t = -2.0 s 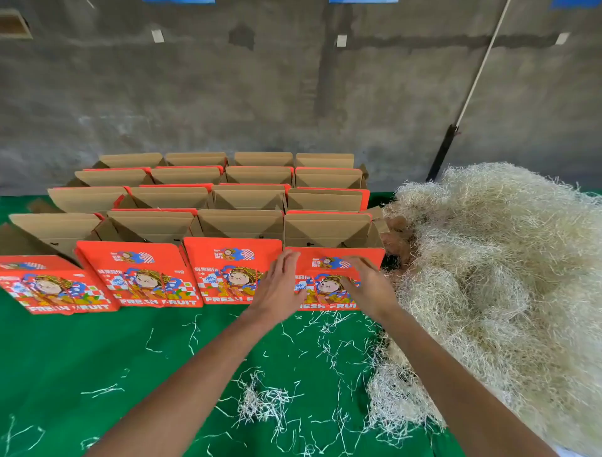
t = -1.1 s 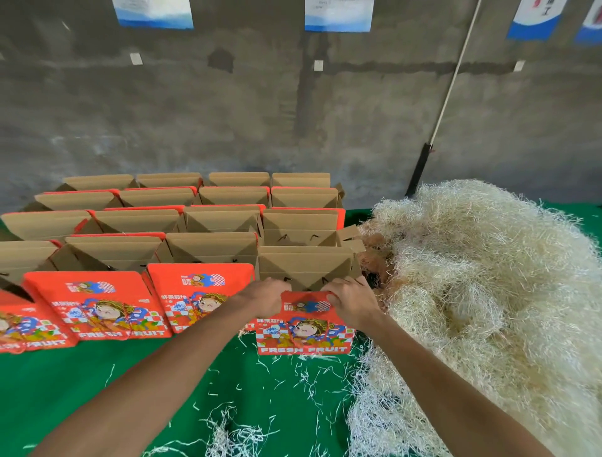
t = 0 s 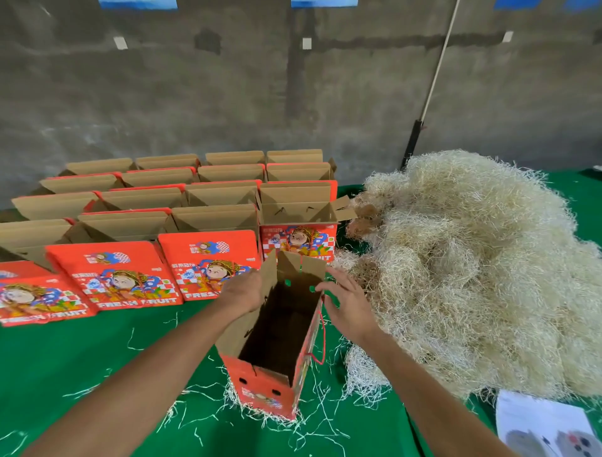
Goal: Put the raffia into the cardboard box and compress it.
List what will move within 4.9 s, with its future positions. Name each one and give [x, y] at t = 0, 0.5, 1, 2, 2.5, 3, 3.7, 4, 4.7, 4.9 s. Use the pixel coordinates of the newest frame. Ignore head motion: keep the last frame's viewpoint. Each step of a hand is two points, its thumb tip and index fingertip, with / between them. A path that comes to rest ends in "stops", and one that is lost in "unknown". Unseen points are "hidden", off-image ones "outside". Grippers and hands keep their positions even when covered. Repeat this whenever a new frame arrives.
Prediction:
orange cardboard fruit box: [275, 337] [263, 352] [267, 339] [273, 317] [270, 316] [250, 330] stops
bunch of white raffia: hidden hidden hidden hidden [374, 303] [301, 201] [261, 216] [275, 261] [273, 354] [270, 340]
left hand: [248, 293]/[251, 279] [251, 294]/[273, 277] [296, 288]/[308, 281] [301, 285]/[303, 283] [300, 283]/[302, 281] [271, 228]/[271, 232] [225, 207]/[246, 213] [253, 251]/[265, 249] [249, 329]/[236, 334] [267, 313]/[254, 325]
right hand: [326, 297]/[317, 292] [317, 294]/[315, 292] [345, 373]/[351, 332] [380, 287]/[394, 252] [379, 300]/[373, 293] [299, 204]/[301, 196] [298, 186]/[294, 199] [296, 242]/[315, 239] [285, 340]/[287, 334] [280, 328]/[273, 324]

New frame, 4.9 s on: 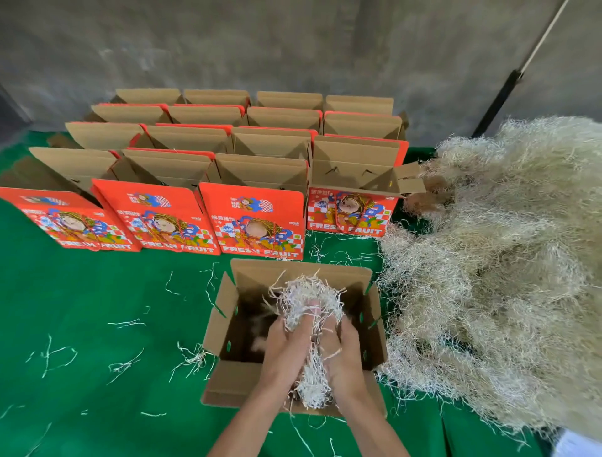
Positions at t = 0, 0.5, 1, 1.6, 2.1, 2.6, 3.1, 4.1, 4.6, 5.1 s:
bunch of white raffia: [309, 330] [302, 331] [304, 335] [311, 326] [297, 316] [303, 320] [301, 318] [304, 340] [297, 345] [297, 349]
left hand: [310, 303]/[291, 305] [272, 308]/[276, 316] [256, 313]/[242, 327] [264, 306]/[251, 306] [279, 305]/[267, 295] [281, 292]/[249, 278] [269, 287]/[251, 273] [277, 331]/[280, 331] [285, 331]/[283, 329] [263, 347]/[286, 317]
right hand: [321, 317]/[313, 312] [336, 304]/[328, 319] [344, 302]/[341, 324] [370, 292]/[358, 290] [326, 283]/[319, 291] [338, 285]/[346, 314] [352, 283]/[358, 311] [324, 325]/[318, 327] [311, 341]/[306, 335] [307, 352]/[313, 327]

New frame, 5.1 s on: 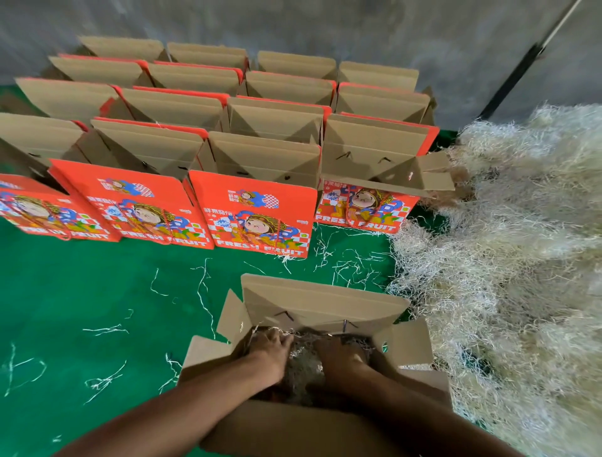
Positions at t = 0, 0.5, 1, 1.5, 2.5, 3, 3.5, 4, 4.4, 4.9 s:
bunch of white raffia: [303, 367] [304, 368] [313, 339] [319, 335] [327, 330] [316, 329] [317, 333] [309, 352] [308, 367] [314, 372]
left hand: [265, 365]/[290, 328] [257, 373]/[281, 334] [315, 310]/[306, 292] [305, 316]/[293, 288] [312, 288]/[280, 292] [264, 306]/[278, 301] [308, 320]/[298, 318] [234, 324]/[246, 316] [313, 339]/[307, 365] [261, 329]/[268, 343]
right hand: [315, 374]/[320, 342] [321, 358]/[322, 340] [332, 297]/[299, 304] [330, 301]/[319, 302] [340, 300]/[328, 323] [379, 278]/[369, 288] [319, 320]/[305, 318] [389, 313]/[363, 318] [327, 342]/[320, 348] [393, 321]/[369, 336]

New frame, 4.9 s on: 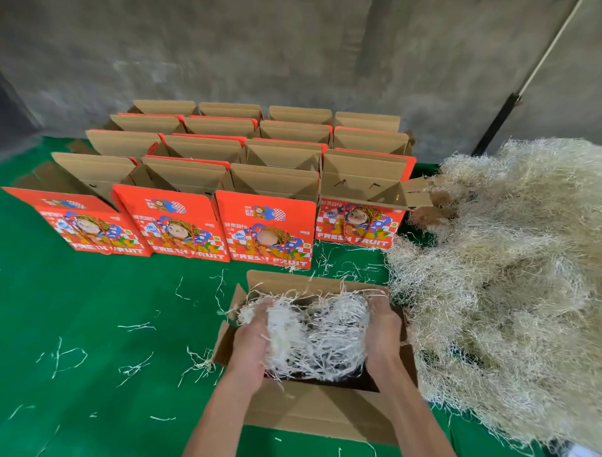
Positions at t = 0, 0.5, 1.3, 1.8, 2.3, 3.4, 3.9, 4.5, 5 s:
bunch of white raffia: [312, 336] [308, 338] [321, 345] [312, 323] [311, 315] [312, 319] [310, 318] [310, 327] [319, 332]
left hand: [270, 299]/[276, 319] [303, 295]/[295, 302] [306, 303]/[323, 312] [268, 278]/[264, 291] [300, 300]/[277, 296] [311, 320]/[282, 309] [268, 310]/[263, 312] [275, 321]/[242, 298] [280, 293]/[265, 293]
right hand: [374, 294]/[357, 308] [307, 310]/[306, 314] [325, 309]/[310, 317] [364, 274]/[368, 303] [326, 297]/[320, 294] [330, 302]/[338, 313] [350, 296]/[343, 291] [356, 309]/[366, 302] [367, 306]/[377, 300]

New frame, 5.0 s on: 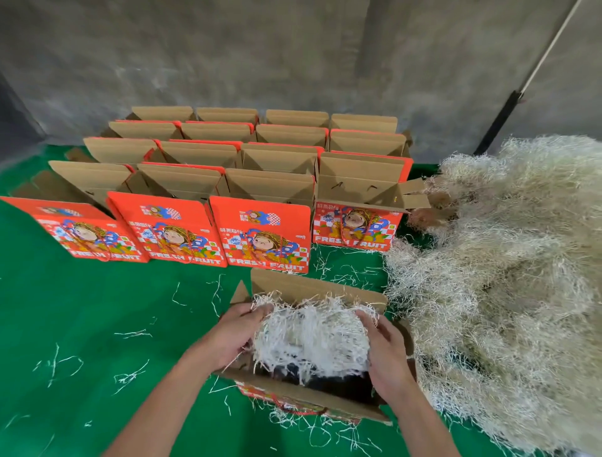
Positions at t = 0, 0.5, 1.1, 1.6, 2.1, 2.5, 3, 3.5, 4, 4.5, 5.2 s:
bunch of white raffia: [312, 339] [311, 346] [304, 357] [301, 364] [308, 373] [302, 369] [306, 368] [303, 367] [305, 369] [303, 368] [309, 372]
left hand: [271, 299]/[258, 300] [263, 318]/[251, 307] [273, 333]/[268, 333] [291, 348]/[295, 347] [299, 364]/[293, 358] [283, 349]/[293, 338] [275, 392]/[268, 374] [267, 401]/[262, 399] [282, 356]/[283, 353] [274, 353]/[276, 352] [273, 374]/[276, 374]
right hand: [360, 312]/[372, 305] [358, 309]/[354, 333] [340, 338]/[350, 336] [332, 362]/[331, 362] [320, 349]/[323, 348] [328, 355]/[325, 354] [336, 390]/[342, 373] [329, 393]/[335, 391] [325, 351]/[331, 354] [327, 355]/[325, 356] [334, 386]/[334, 379]

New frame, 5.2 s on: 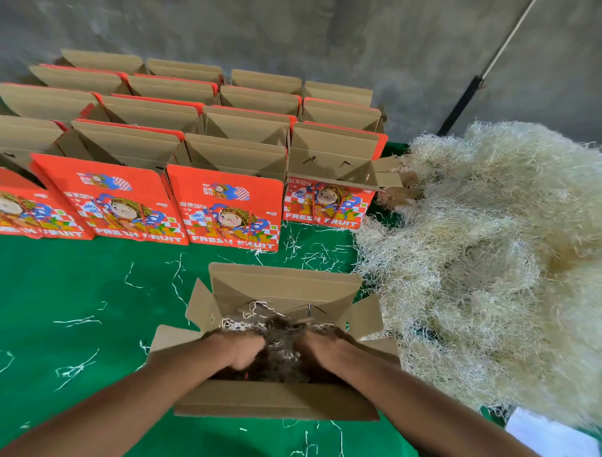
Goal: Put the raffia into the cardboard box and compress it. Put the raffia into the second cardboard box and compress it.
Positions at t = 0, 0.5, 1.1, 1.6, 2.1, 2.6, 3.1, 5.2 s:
orange cardboard fruit box: [280, 341] [280, 341] [280, 341] [280, 341] [291, 326] [291, 326] [251, 273] [59, 220]
bunch of white raffia: [280, 353] [281, 358] [286, 353] [289, 354] [289, 340] [289, 340] hidden hidden
left hand: [242, 357]/[245, 356] [245, 354]/[252, 346] [252, 354]/[256, 344] [253, 366]/[251, 364] [286, 281]/[292, 273] [300, 264]/[302, 228] [261, 224]/[271, 207] [239, 192]/[256, 177]
right hand: [305, 365]/[305, 358] [319, 354]/[315, 341] [324, 354]/[317, 348] [329, 368]/[320, 360] [347, 282]/[347, 266] [357, 286]/[352, 288] [316, 262]/[318, 267] unknown

